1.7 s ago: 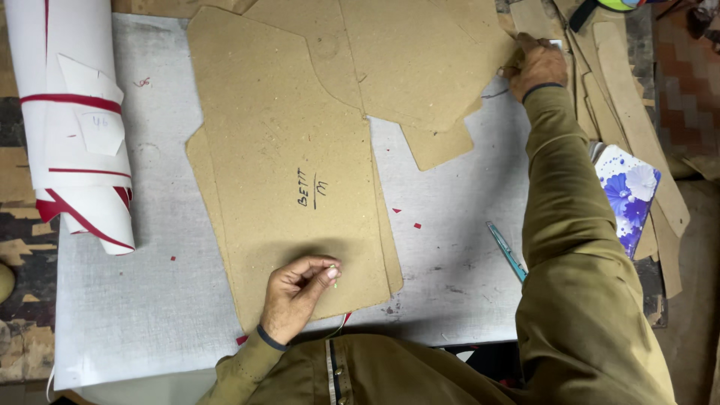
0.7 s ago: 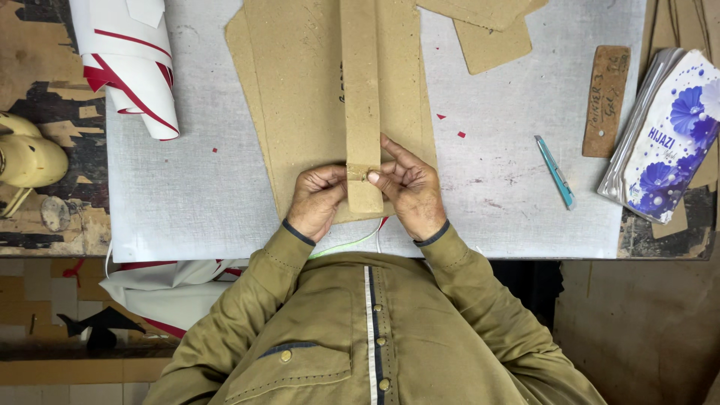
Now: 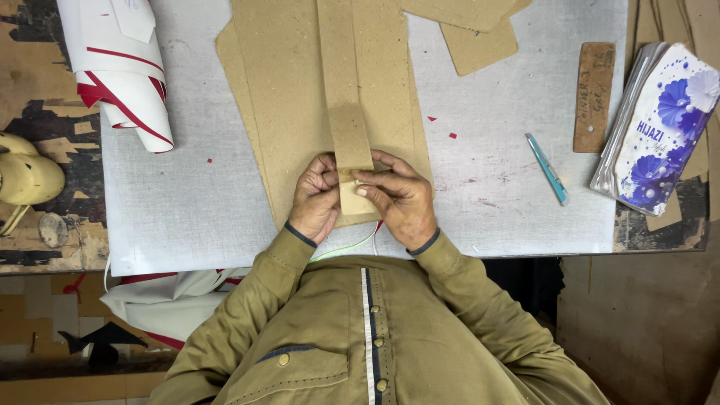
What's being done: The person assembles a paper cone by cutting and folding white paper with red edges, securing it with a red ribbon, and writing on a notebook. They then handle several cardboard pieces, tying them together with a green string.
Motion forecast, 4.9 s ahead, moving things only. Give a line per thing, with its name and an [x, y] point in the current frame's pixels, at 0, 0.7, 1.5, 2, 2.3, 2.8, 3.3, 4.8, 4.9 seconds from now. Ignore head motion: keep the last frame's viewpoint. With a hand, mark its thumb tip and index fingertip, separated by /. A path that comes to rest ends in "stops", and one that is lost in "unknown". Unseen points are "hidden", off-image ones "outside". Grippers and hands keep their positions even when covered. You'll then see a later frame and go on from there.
narrow cardboard strip: [343, 96] outside stops
rounded cardboard sleeve pattern: [461, 11] [461, 11] outside outside [298, 100] [305, 98] [291, 111] [292, 128] [292, 128]
green string: [356, 186] [348, 211] [354, 196] [361, 192] [340, 243] [356, 198] [342, 240] [352, 195] [353, 196]
left hand: [350, 184]/[341, 165] [354, 204]/[355, 170] [352, 186]/[351, 170] [358, 183]/[358, 166] [337, 179]/[338, 171] [346, 174]/[345, 162] [346, 181]/[351, 168] [348, 188]/[350, 179] [351, 187]/[354, 179]
right hand: [360, 188]/[357, 172] [373, 169]/[372, 146] outside [484, 92]/[479, 67] [338, 187]/[328, 167] [361, 189]/[372, 174] [337, 212]/[354, 207] outside outside

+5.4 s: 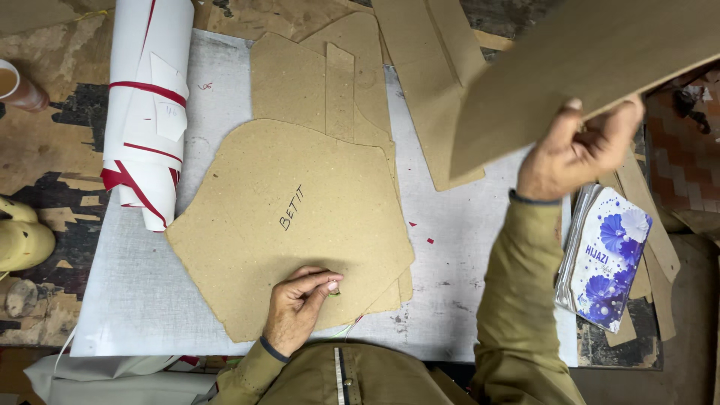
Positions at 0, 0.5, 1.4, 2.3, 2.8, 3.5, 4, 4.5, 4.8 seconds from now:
notched cardboard panel: [585, 73] [371, 216] [309, 209] [307, 227] [315, 224] [250, 217] stops
long wide cardboard strip: [425, 90] [425, 90] [425, 90] [425, 90] [425, 90] [440, 106] [297, 169] [305, 181] [305, 180]
green string: [335, 290] [337, 306] [321, 334] [324, 334] [313, 323] [334, 289] [320, 340] stops
left hand: [333, 285]/[341, 277] [341, 294]/[345, 266] [330, 273]/[330, 259] [327, 285]/[317, 258] [273, 307]/[269, 274] [327, 279]/[335, 271] [334, 270]/[315, 244] [334, 283]/[315, 253] [334, 282]/[311, 252]
right hand: [578, 94]/[582, 89] [390, 303]/[383, 240] [357, 276]/[338, 261] [344, 286]/[326, 276] [331, 310]/[327, 309] [455, 160]/[472, 156] [344, 278]/[331, 266] [334, 311]/[326, 280] [336, 312]/[337, 281]

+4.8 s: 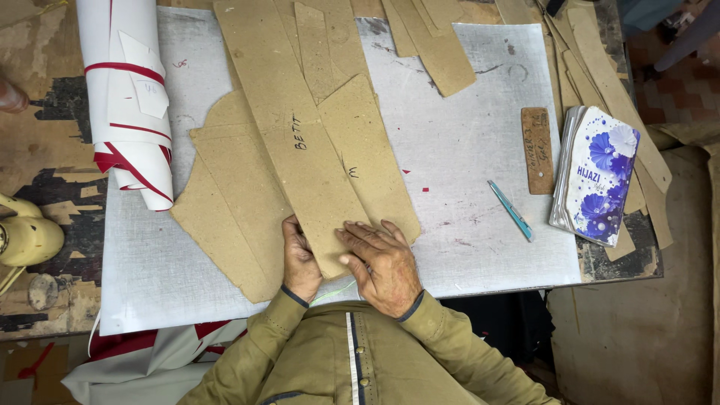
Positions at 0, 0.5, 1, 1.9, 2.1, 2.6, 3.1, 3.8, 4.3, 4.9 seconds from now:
rectangular cardboard strip: [441, 11] [441, 11] [441, 11] [412, 10] [438, 100] [445, 113] [320, 204] [312, 181] [317, 178] [304, 126]
curved tapered cardboard piece: hidden hidden hidden outside [404, 73] [439, 138] stops
long cardboard collar pattern: [442, 54] [442, 54] [442, 54] [423, 65] [441, 152] [447, 182] stops
small curved white card: hidden hidden outside outside [407, 98] [413, 136] stops
green string: [334, 292] [327, 294] [330, 266] [323, 264] [323, 263] [334, 289] [328, 292] [333, 290] [344, 231] [335, 267]
left hand: [338, 238]/[311, 214] [289, 239]/[264, 222] [329, 257]/[336, 249] [322, 252]/[331, 249] [322, 250]/[333, 247] [325, 257]/[337, 250] [318, 245]/[324, 227] [338, 236]/[323, 210] [339, 236]/[312, 214] [331, 268]/[331, 237]
right hand: [343, 260]/[339, 231] [351, 240]/[338, 237] [368, 117]/[381, 80] [411, 93]/[444, 41] [426, 188]/[464, 136] [439, 173]/[470, 150] [427, 193]/[435, 185] [354, 231]/[352, 204] [354, 237]/[348, 222] [343, 259]/[341, 251]

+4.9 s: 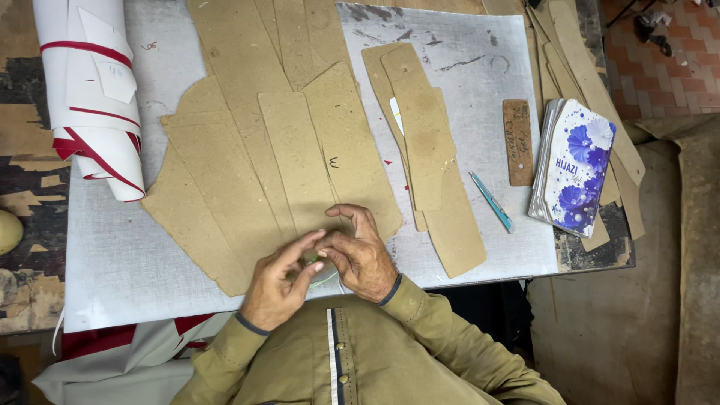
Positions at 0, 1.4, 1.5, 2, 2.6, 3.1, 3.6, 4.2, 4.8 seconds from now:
curved tapered cardboard piece: [421, 126] [308, 189] [314, 190] [319, 175] [300, 165] [312, 163] [299, 156] stops
long cardboard collar pattern: [444, 208] [444, 208] [444, 208] [444, 208] [444, 208] [444, 208] [444, 208] [444, 208] [414, 131]
small curved white card: [396, 114] [396, 114] [396, 114] [396, 114] [396, 114] [396, 114] [396, 114] [444, 121] [459, 114]
green string: [315, 259] [321, 279] [321, 278] [313, 285] [321, 277] [322, 279] [315, 245] [319, 245] [313, 243]
left hand: [311, 260]/[311, 228] [325, 243]/[332, 229] [325, 244]/[335, 229] [319, 239]/[306, 213] [322, 229]/[302, 209] [311, 229]/[289, 208] [327, 242]/[324, 230] [317, 240]/[326, 230] [320, 239]/[324, 224]
right hand: [323, 250]/[321, 242] [352, 250]/[366, 209] [347, 261]/[370, 212] [346, 234]/[342, 194] [344, 216]/[338, 204] [336, 228]/[337, 220] [367, 171]/[374, 153] [425, 107]/[436, 81] [371, 38]/[387, 23]

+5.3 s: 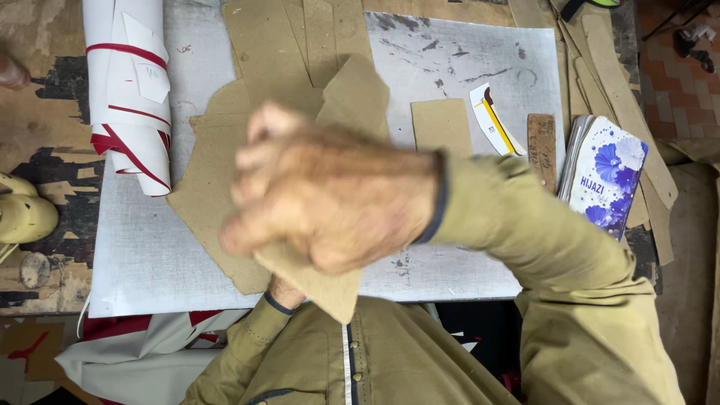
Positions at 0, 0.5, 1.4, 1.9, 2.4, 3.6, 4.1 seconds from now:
long cardboard collar pattern: [343, 124] [347, 189] [298, 149] [298, 149] [254, 92] stops
short wide cardboard rectangle: [441, 126] [441, 126] [441, 126] [441, 126] [446, 171] [308, 184] [309, 198]
green string: hidden hidden [346, 227] [325, 290] [325, 245] [334, 283] [327, 288]
left hand: [328, 243]/[332, 233] [332, 241]/[340, 230] [336, 232]/[316, 204] [300, 244]/[288, 222] [346, 242]/[348, 235] [336, 236]/[329, 219] [296, 249]/[283, 230]
right hand: [301, 218]/[265, 241] [355, 284]/[368, 246] [354, 238]/[350, 220] [344, 245]/[345, 240] [436, 237]/[491, 220] [358, 266]/[339, 243] [347, 250]/[336, 246]

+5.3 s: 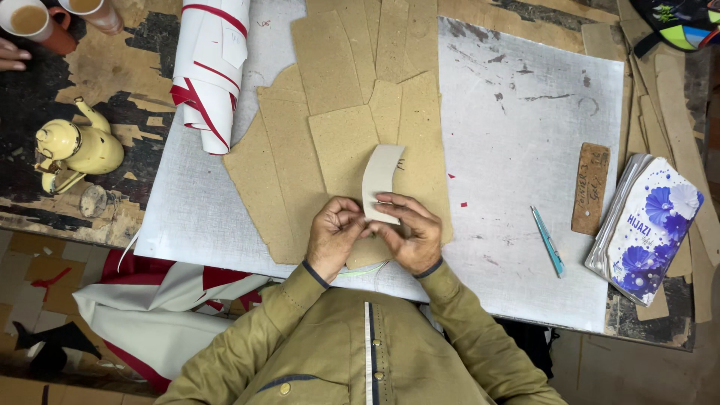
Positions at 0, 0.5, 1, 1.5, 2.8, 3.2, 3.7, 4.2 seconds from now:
small curved white card: [380, 182] [375, 178] [367, 184] [364, 190] [368, 200] stops
green string: [360, 270] [367, 235] [373, 220] [378, 217] [388, 249] [385, 270] [386, 286] [384, 293]
left hand: [364, 218]/[361, 210] [365, 221]/[368, 212] [365, 218]/[353, 198] [359, 227]/[335, 204] [365, 321]/[376, 305] [382, 300]/[373, 285] [386, 291]/[397, 288] [383, 318]/[389, 319]
right hand: [382, 223]/[378, 204] [378, 219]/[383, 195] [379, 224]/[375, 197] [384, 215]/[381, 211] [407, 221]/[406, 226] [405, 247]/[395, 241] [413, 270]/[404, 268] [398, 342]/[395, 335]

